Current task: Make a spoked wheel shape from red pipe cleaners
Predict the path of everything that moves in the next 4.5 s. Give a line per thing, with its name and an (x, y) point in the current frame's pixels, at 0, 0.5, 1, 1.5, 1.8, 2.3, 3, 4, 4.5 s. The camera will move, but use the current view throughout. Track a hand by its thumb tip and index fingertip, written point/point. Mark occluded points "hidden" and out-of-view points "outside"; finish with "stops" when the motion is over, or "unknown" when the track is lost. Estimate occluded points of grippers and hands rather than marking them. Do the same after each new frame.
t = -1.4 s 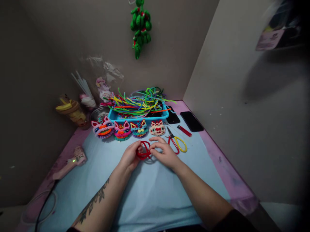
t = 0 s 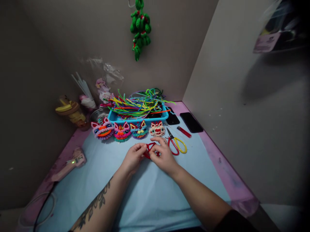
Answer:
red pipe cleaner spoked wheel: (150, 151) (142, 144) (144, 146) (151, 154) (151, 155) (150, 155) (150, 148) (151, 154) (147, 146)
left hand: (149, 146)/(147, 150) (137, 140)/(139, 141) (140, 141)/(140, 145) (150, 148)/(149, 154) (151, 148)/(149, 154) (149, 148)/(149, 154) (147, 147)/(147, 151) (150, 150)/(149, 156) (148, 150)/(149, 154)
right hand: (153, 152)/(152, 155) (158, 143)/(156, 139) (157, 145)/(156, 141) (153, 150)/(147, 148) (152, 150)/(148, 148) (152, 150)/(147, 149) (151, 151)/(150, 154) (153, 149)/(149, 150) (152, 148)/(150, 152)

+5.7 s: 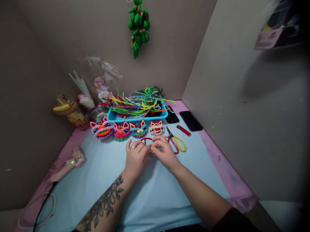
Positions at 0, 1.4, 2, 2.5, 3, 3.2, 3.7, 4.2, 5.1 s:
red pipe cleaner spoked wheel: (147, 144) (151, 154) (143, 143) (149, 148) (150, 151) (150, 149) (149, 150) (150, 149) (148, 146)
left hand: (148, 149)/(149, 152) (149, 148)/(150, 152) (139, 143)/(142, 140) (142, 141)/(146, 143) (147, 144)/(146, 150) (147, 144)/(145, 149) (147, 144)/(146, 149) (147, 144)/(147, 149) (146, 145)/(145, 147)
right hand: (152, 147)/(152, 150) (155, 147)/(151, 149) (151, 144)/(151, 139) (156, 146)/(156, 141) (153, 145)/(154, 149) (157, 142)/(158, 146) (153, 144)/(152, 147) (149, 151)/(151, 153) (150, 148)/(150, 148)

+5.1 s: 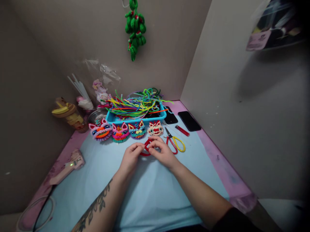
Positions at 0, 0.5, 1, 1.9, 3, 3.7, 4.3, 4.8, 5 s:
red pipe cleaner spoked wheel: (147, 148) (143, 148) (147, 153) (150, 153) (147, 149) (150, 154) (151, 154) (150, 154) (149, 152)
left hand: (144, 146)/(144, 148) (138, 145)/(142, 142) (144, 147)/(143, 152) (148, 148)/(146, 153) (146, 148)/(145, 151) (150, 150)/(149, 155) (151, 150)/(150, 156) (148, 152)/(149, 153) (149, 154)/(149, 155)
right hand: (149, 149)/(149, 149) (150, 147)/(149, 141) (155, 144)/(154, 142) (149, 156)/(145, 148) (150, 152)/(148, 149) (154, 147)/(147, 148) (154, 147)/(148, 148) (153, 149)/(151, 152) (153, 151)/(152, 155)

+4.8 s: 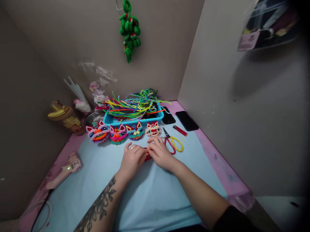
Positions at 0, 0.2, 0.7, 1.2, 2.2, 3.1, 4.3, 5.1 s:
red pipe cleaner spoked wheel: (147, 155) (146, 153) (147, 159) (146, 157) (146, 153) (146, 148) (146, 157) (140, 147)
left hand: (146, 153)/(146, 155) (147, 155)/(147, 156) (148, 152)/(146, 156) (146, 152)/(145, 156) (143, 149)/(142, 153) (140, 145)/(141, 144) (142, 148)/(143, 153) (134, 143)/(137, 143)
right hand: (151, 150)/(149, 153) (150, 152)/(149, 156) (150, 151)/(148, 152) (150, 150)/(146, 151) (155, 143)/(147, 141) (151, 146)/(150, 145) (152, 154)/(153, 154) (150, 144)/(149, 142)

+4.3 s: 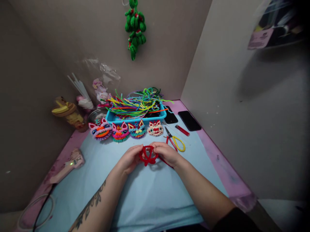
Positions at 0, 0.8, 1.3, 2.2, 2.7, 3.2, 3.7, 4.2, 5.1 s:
red pipe cleaner spoked wheel: (148, 155) (142, 145) (143, 145) (144, 146) (142, 144) (142, 144) (146, 144) (144, 144) (147, 148)
left hand: (144, 146)/(145, 151) (136, 141)/(139, 141) (137, 142)/(139, 142) (138, 142)/(141, 144) (137, 141)/(140, 143) (138, 140)/(138, 145) (146, 147)/(146, 149) (146, 148)/(147, 150) (148, 149)/(148, 153)
right hand: (154, 152)/(155, 153) (152, 143)/(151, 141) (152, 147)/(150, 141) (152, 145)/(151, 146) (149, 148)/(150, 148) (151, 146)/(150, 148) (151, 147)/(150, 149) (151, 148)/(149, 148) (152, 148)/(147, 148)

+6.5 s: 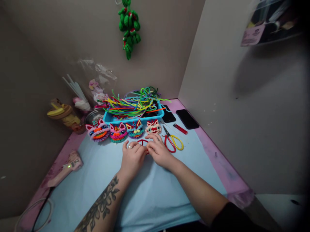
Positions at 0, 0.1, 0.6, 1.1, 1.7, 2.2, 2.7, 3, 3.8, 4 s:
red pipe cleaner spoked wheel: (143, 145) (144, 145) (145, 154) (145, 154) (144, 155) (147, 145) stops
left hand: (146, 151)/(147, 153) (145, 151)/(147, 153) (145, 149)/(144, 153) (145, 150)/(146, 152) (141, 145)/(140, 150) (137, 142)/(142, 142) (140, 144)/(141, 144) (139, 143)/(139, 141) (143, 146)/(143, 141) (143, 146)/(144, 145)
right hand: (150, 148)/(147, 151) (150, 148)/(148, 153) (147, 148)/(147, 151) (149, 149)/(148, 152) (148, 145)/(147, 146) (153, 140)/(151, 140) (155, 140)/(152, 138) (152, 143)/(151, 144) (149, 148)/(145, 149) (149, 148)/(146, 150)

